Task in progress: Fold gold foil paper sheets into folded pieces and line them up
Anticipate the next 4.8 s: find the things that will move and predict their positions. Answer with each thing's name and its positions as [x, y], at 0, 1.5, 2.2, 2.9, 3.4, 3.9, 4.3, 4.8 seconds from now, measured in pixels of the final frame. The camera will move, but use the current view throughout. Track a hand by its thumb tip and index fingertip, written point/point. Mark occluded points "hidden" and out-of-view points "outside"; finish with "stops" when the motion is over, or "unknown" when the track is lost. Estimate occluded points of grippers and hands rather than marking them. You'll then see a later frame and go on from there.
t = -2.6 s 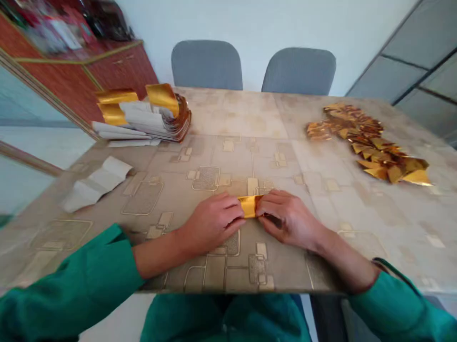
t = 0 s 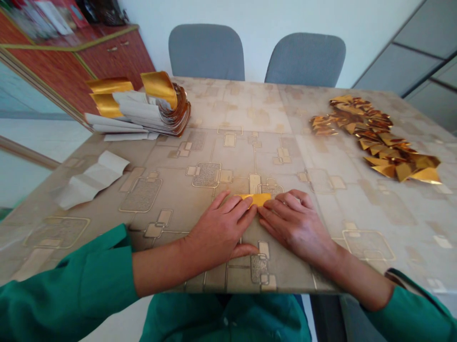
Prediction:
left hand: [259, 253]/[256, 210] [233, 245]/[239, 211] [249, 208]/[250, 195] [249, 220]/[244, 211] [238, 202]/[242, 198] [249, 222]/[244, 215] [245, 208]/[239, 209] [245, 208]/[239, 211]
right hand: [264, 216]/[261, 216] [278, 216]/[275, 215] [258, 206]/[257, 197] [257, 212]/[263, 212] [263, 207]/[264, 210] [260, 211]/[264, 214] [264, 207]/[265, 211] [264, 204]/[265, 212]

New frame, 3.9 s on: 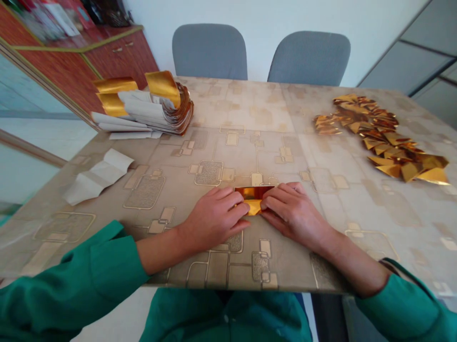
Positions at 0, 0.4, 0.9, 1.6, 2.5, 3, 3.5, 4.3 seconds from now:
left hand: [250, 220]/[245, 214] [246, 206]/[240, 208] [246, 207]/[241, 210] [247, 206]/[241, 205] [251, 215]/[254, 212] [251, 220]/[252, 215] [239, 221]/[244, 213] [239, 234]/[245, 214]
right hand: [261, 210]/[265, 213] [265, 206]/[266, 210] [265, 203]/[266, 211] [263, 202]/[266, 206] [262, 202]/[267, 204] [264, 200]/[265, 199] [265, 203]/[264, 202] [268, 196]/[265, 196]

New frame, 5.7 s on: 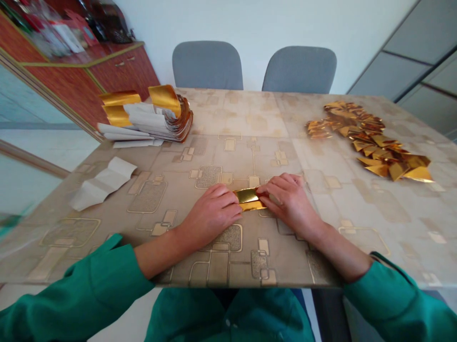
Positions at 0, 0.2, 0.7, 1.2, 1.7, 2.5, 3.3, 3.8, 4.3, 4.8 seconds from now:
gold foil paper sheet: [249, 199] [251, 199] [251, 206] [253, 197] [254, 201] [256, 207] [257, 208] [259, 212] [259, 213] [259, 217]
left hand: [244, 212]/[240, 214] [241, 213]/[239, 216] [243, 213]/[242, 211] [245, 216]/[246, 214] [241, 221]/[237, 221] [248, 233]/[249, 211] [247, 230]/[249, 212] [245, 216]/[248, 216] [246, 214]/[255, 184] [246, 217]/[254, 200]
right hand: [259, 195]/[259, 196] [260, 194]/[256, 189] [257, 202]/[259, 198] [260, 199]/[263, 202] [260, 206]/[258, 208] [272, 215]/[259, 209] [262, 194]/[256, 182] [257, 198]/[256, 193] [258, 197]/[256, 198] [255, 210]/[254, 207]

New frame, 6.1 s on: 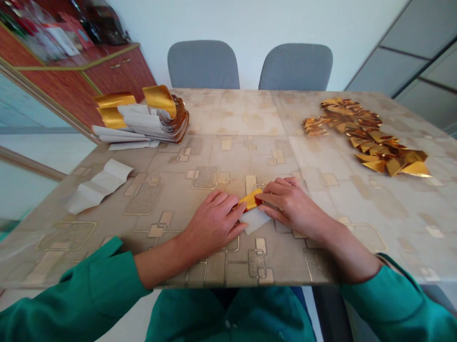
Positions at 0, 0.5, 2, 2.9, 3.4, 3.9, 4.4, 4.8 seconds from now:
gold foil paper sheet: [253, 210] [260, 209] [254, 200] [254, 200] [254, 200] [252, 200] stops
left hand: [246, 223]/[245, 207] [245, 229]/[258, 224] [251, 209]/[242, 210] [252, 209]/[241, 207] [253, 207]/[242, 205] [244, 209]/[245, 208] [235, 220]/[245, 214] [230, 216]/[243, 207]
right hand: [258, 208]/[257, 202] [265, 196]/[254, 197] [255, 216]/[263, 220] [260, 214]/[263, 218] [257, 214]/[259, 216] [259, 215]/[258, 214] stops

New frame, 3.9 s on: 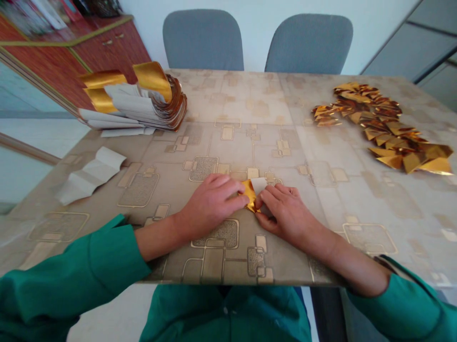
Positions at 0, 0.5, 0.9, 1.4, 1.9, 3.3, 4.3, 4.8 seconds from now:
left hand: [244, 204]/[245, 202] [234, 215]/[246, 209] [229, 211]/[243, 202] [233, 214]/[245, 206] [251, 213]/[246, 213] [240, 227]/[253, 215] [238, 227]/[252, 215] [240, 227]/[247, 217]
right hand: [260, 210]/[260, 209] [260, 210]/[259, 207] [261, 210]/[257, 206] [263, 210]/[258, 206] [261, 209]/[257, 205] [257, 206]/[260, 207] [255, 204]/[259, 192] [270, 194]/[265, 190]

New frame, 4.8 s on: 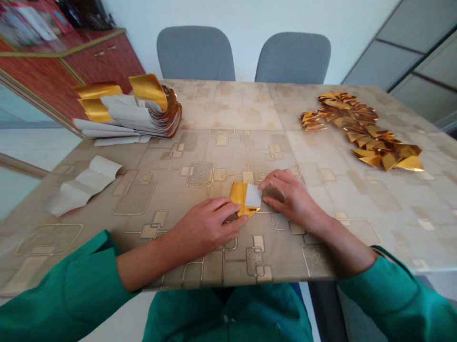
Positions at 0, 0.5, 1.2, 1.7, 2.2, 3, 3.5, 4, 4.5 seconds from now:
left hand: [238, 228]/[245, 219] [241, 222]/[236, 217] [239, 216]/[233, 213] [239, 215]/[231, 211] [245, 229]/[234, 212] [243, 226]/[235, 209] [240, 214]/[234, 209] [242, 223]/[236, 206] [232, 210]/[235, 204]
right hand: [265, 196]/[260, 192] [255, 208]/[253, 208] [255, 213]/[247, 209] [247, 216]/[246, 209] [249, 213]/[252, 211] [253, 207]/[256, 210] [255, 199]/[259, 203] [253, 201]/[254, 205] [252, 201]/[255, 206]

